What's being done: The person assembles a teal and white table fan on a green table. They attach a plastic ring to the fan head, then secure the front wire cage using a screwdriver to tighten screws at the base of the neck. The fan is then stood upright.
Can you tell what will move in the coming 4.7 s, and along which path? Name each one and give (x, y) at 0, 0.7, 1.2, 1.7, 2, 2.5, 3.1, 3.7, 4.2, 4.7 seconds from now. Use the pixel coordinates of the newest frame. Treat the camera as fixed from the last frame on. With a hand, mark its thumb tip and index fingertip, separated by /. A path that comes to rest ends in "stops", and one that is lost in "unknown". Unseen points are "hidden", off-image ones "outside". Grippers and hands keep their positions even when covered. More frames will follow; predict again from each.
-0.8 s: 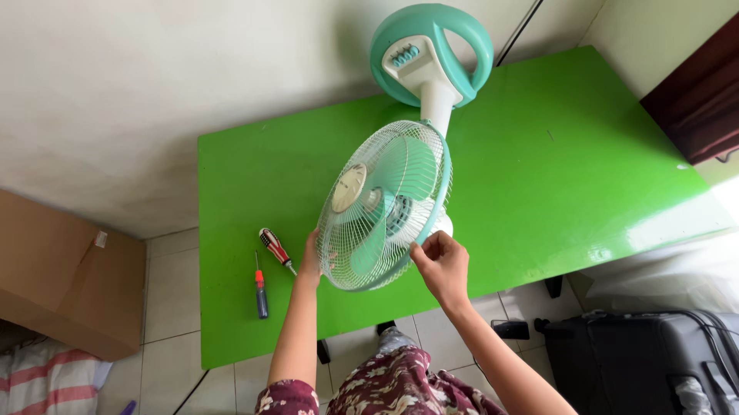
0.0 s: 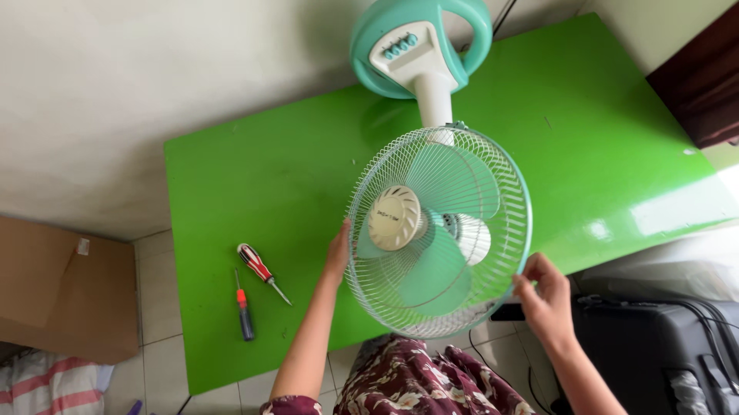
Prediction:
teal and white table fan: (433, 196) (462, 194) (497, 202) (482, 215) (504, 202) (593, 107) (503, 59) (440, 92) (457, 98) (447, 107)
left hand: (345, 222)/(352, 224) (392, 254)/(392, 257) (439, 250)/(416, 268) (478, 159)/(468, 145) (490, 139)/(476, 123) (471, 44)/(458, 29) (360, 124)/(359, 107) (340, 164)/(345, 147) (382, 156)/(364, 146) (396, 191)/(377, 172)
right hand: (518, 278)/(522, 281) (551, 298)/(571, 270) (580, 310)/(602, 278) (547, 330)/(563, 308) (594, 313)/(608, 287) outside outside (497, 1)/outside (591, 121)/(675, 26) (542, 164)/(636, 96)

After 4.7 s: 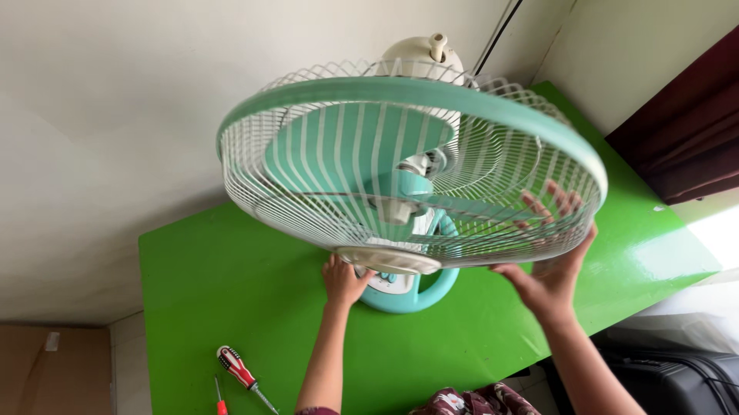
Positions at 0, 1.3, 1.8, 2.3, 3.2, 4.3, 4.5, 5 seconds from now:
teal and white table fan: (406, 196) (446, 239) (472, 327) (438, 308) (401, 276) (405, 198) (399, 185) (399, 170)
left hand: (374, 271)/(353, 253) (259, 275)/(253, 228) (258, 274)/(252, 214) (250, 242)/(247, 183) (248, 228)/(270, 176) (397, 309)/(366, 277) (397, 298)/(366, 265) (399, 287)/(370, 252)
right hand: (495, 273)/(577, 198) (614, 239)/(605, 158) (574, 273)/(633, 191) (568, 272)/(627, 201) (515, 270)/(581, 217) (441, 317)/(435, 272) (441, 309)/(432, 261) (439, 303)/(437, 250)

